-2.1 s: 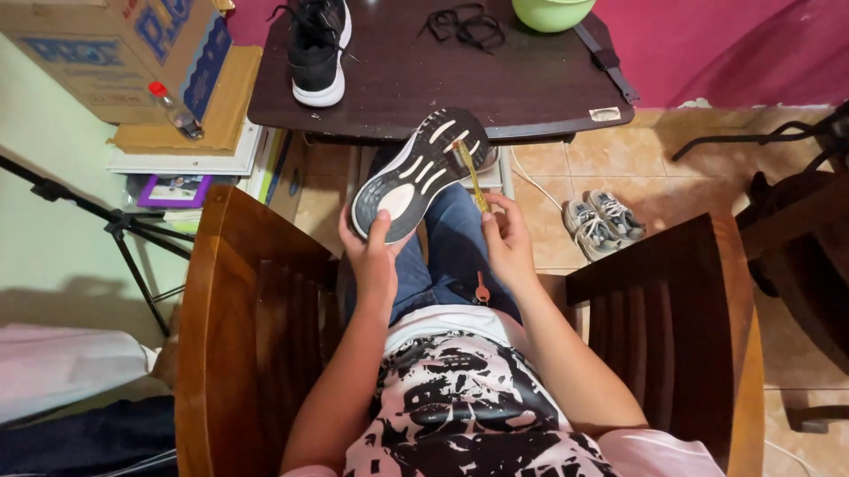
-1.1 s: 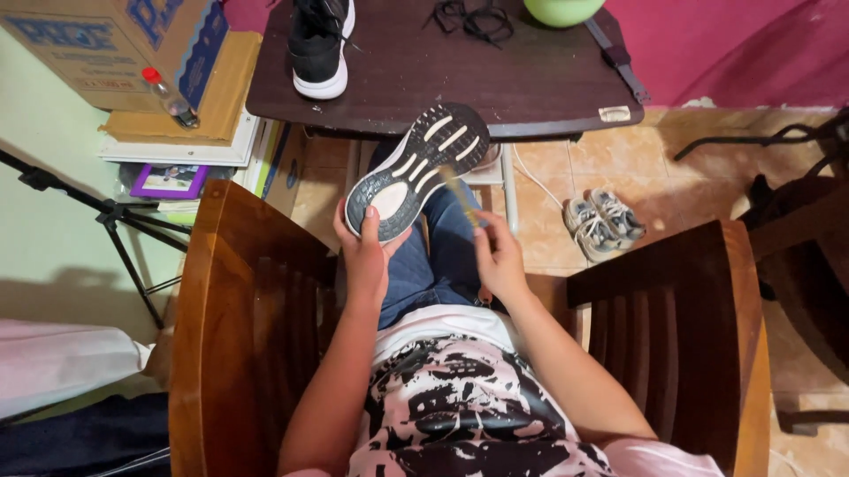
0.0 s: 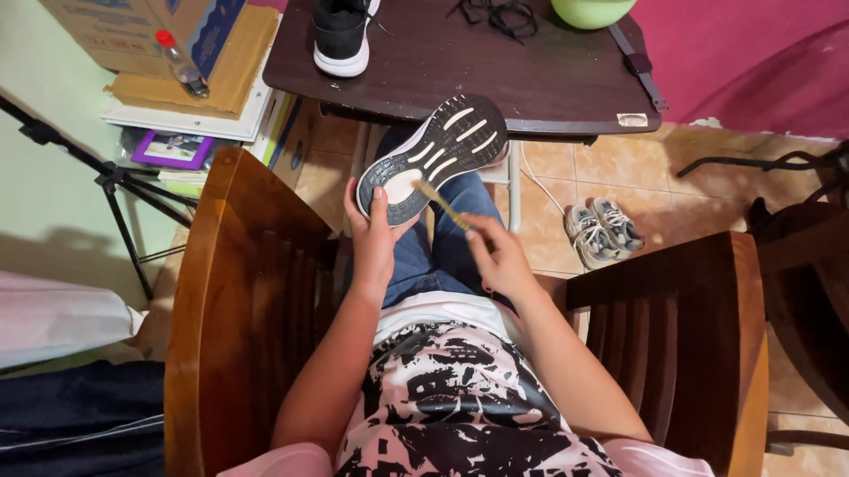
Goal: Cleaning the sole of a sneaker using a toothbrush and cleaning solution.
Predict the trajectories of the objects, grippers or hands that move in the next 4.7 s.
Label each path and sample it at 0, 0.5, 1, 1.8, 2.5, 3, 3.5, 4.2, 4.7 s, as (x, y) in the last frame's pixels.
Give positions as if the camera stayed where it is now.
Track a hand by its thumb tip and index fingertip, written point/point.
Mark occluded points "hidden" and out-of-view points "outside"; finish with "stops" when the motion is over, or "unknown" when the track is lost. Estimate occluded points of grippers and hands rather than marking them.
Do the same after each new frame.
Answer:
yellow toothbrush: (444, 205) (458, 206) (467, 200) (462, 200) (481, 186) (473, 191) (476, 195) (460, 198) (458, 207)
right hand: (469, 234)/(459, 219) (496, 233)/(482, 220) (499, 229)/(486, 210) (486, 232)/(475, 213) (507, 223)/(497, 201) (499, 225)/(488, 204) (503, 225)/(493, 205) (479, 228)/(475, 209) (489, 233)/(477, 214)

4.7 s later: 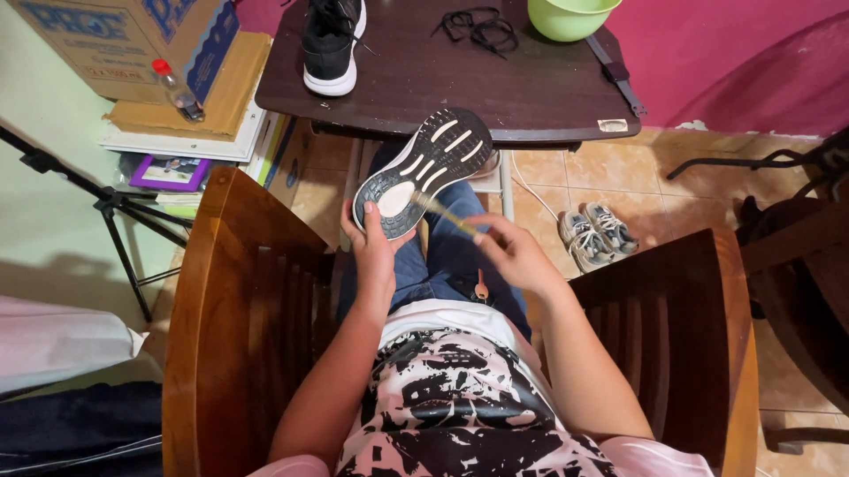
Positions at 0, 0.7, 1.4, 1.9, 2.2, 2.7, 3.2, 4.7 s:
yellow toothbrush: (447, 215) (453, 214) (464, 196) (457, 195) (440, 195) (443, 196) (438, 202) (464, 196)
left hand: (366, 199)/(345, 201) (370, 203)/(345, 198) (371, 203)/(345, 198) (380, 203)/(348, 197) stops
right hand: (477, 238)/(465, 220) (491, 239)/(477, 225) (490, 227)/(478, 208) (479, 228)/(471, 209) (462, 234)/(454, 215) (464, 234)/(457, 215) (463, 237)/(455, 220) (492, 229)/(481, 211)

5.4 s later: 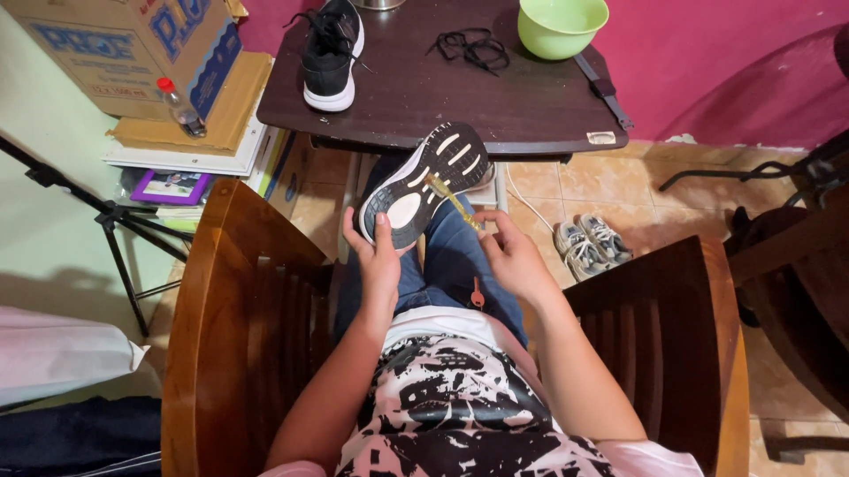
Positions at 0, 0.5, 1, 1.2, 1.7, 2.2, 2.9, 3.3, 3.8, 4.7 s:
yellow toothbrush: (456, 204) (433, 207) (417, 215) (436, 206) (430, 208) (427, 213) (439, 197) (442, 200) (426, 207) (430, 207)
left hand: (381, 214)/(349, 209) (395, 219)/(348, 206) (414, 230)/(353, 198) (410, 228)/(352, 196) (404, 226)/(350, 199) (404, 226)/(353, 200) (408, 222)/(353, 196) (409, 227)/(354, 200) (414, 237)/(357, 205) (414, 236)/(358, 204)
right hand: (483, 239)/(472, 223) (461, 241)/(451, 225) (446, 245)/(434, 226) (459, 241)/(451, 224) (457, 243)/(450, 227) (454, 247)/(446, 229) (467, 236)/(456, 218) (467, 230)/(456, 214) (456, 241)/(446, 221) (460, 241)/(451, 220)

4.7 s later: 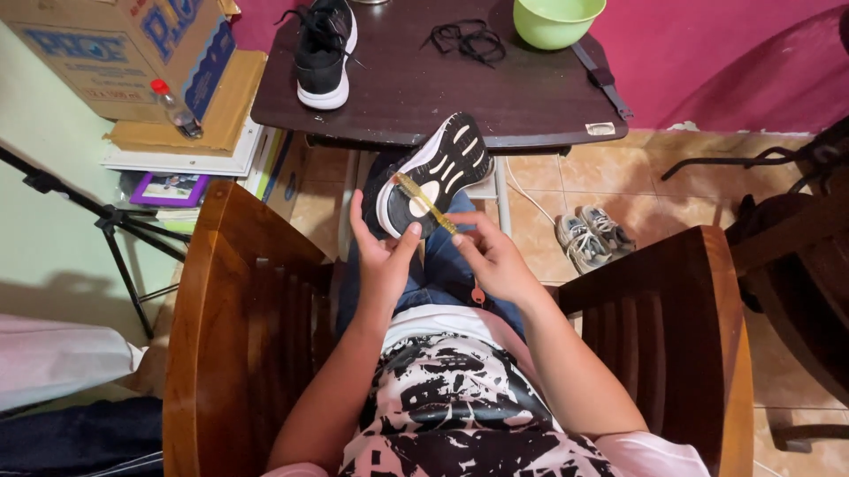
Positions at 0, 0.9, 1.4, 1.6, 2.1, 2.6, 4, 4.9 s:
yellow toothbrush: (427, 204) (444, 193) (446, 185) (418, 211) (447, 175) (427, 194) (447, 175) (440, 184)
left hand: (412, 234)/(355, 203) (396, 228)/(342, 191) (406, 224)/(348, 183) (409, 222)/(352, 184) (405, 216)/(347, 180) (400, 207)/(343, 176) stops
right hand: (459, 238)/(450, 216) (474, 220)/(462, 203) (470, 220)/(462, 200) (445, 239)/(437, 219) (468, 215)/(459, 195) (453, 223)/(444, 205) (465, 212)/(458, 192) (457, 221)/(450, 199)

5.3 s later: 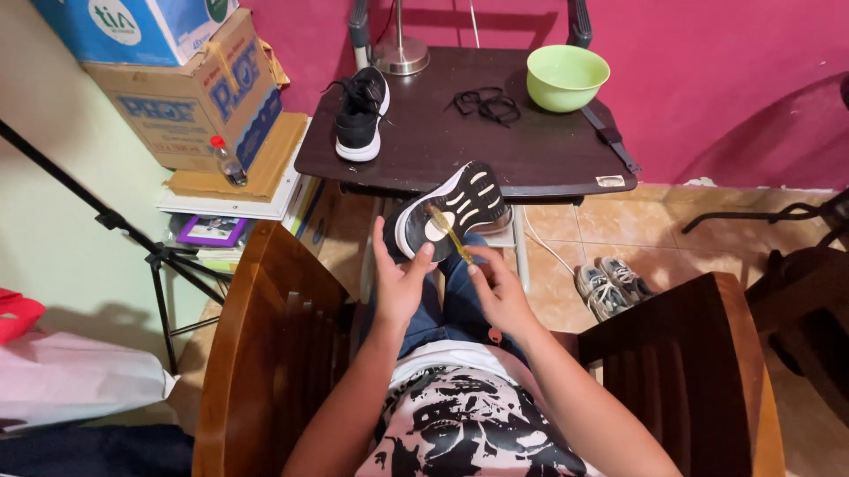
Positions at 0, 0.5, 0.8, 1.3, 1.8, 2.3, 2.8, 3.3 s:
yellow toothbrush: (451, 235) (464, 229) (450, 237) (442, 244) (435, 250) (450, 245) (459, 238) (461, 228)
right hand: (472, 269)/(465, 251) (481, 262)/(475, 241) (470, 267)/(463, 250) (467, 273)/(460, 257) (465, 274)/(455, 259) (476, 271)/(468, 253) (484, 263)/(475, 247) (486, 258)/(476, 240)

